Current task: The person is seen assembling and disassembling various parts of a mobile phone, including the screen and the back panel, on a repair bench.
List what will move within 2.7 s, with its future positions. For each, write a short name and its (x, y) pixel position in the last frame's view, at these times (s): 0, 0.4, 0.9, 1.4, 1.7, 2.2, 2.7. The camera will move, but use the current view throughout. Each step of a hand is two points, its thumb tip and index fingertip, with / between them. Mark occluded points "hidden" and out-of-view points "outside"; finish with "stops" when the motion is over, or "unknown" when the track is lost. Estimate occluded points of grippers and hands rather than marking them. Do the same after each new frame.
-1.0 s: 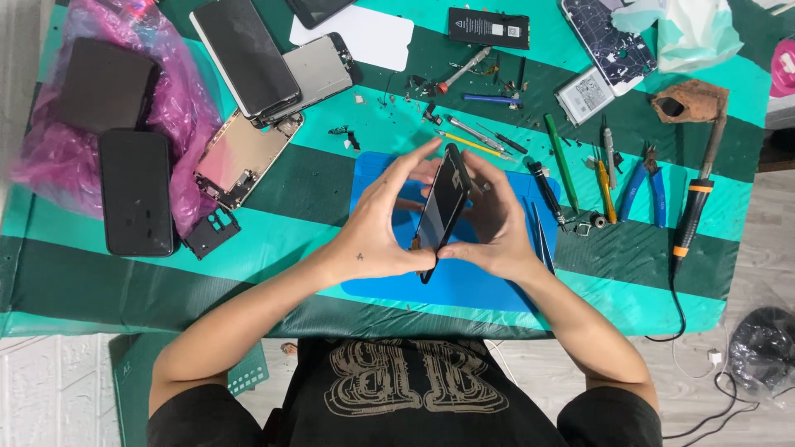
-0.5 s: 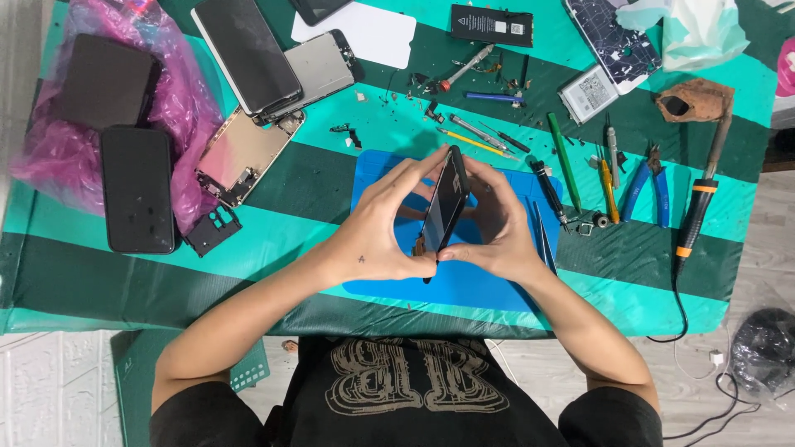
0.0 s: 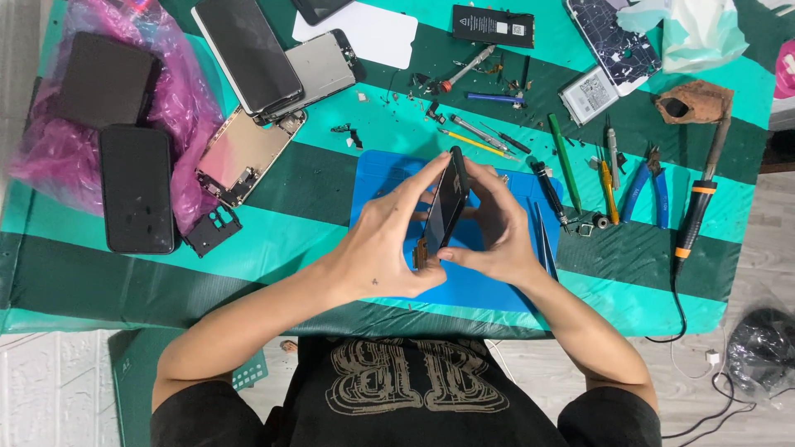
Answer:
left hand: (435, 257)/(449, 149) (434, 265)/(454, 163) (444, 259)/(453, 150) (441, 252)/(447, 147) (436, 253)/(451, 145) (428, 257)/(455, 151) (442, 260)/(464, 173)
right hand: (433, 258)/(463, 163) (431, 260)/(467, 169) (449, 244)/(484, 156) (442, 242)/(480, 148) (440, 249)/(480, 153) (436, 246)/(479, 158) (439, 248)/(483, 166)

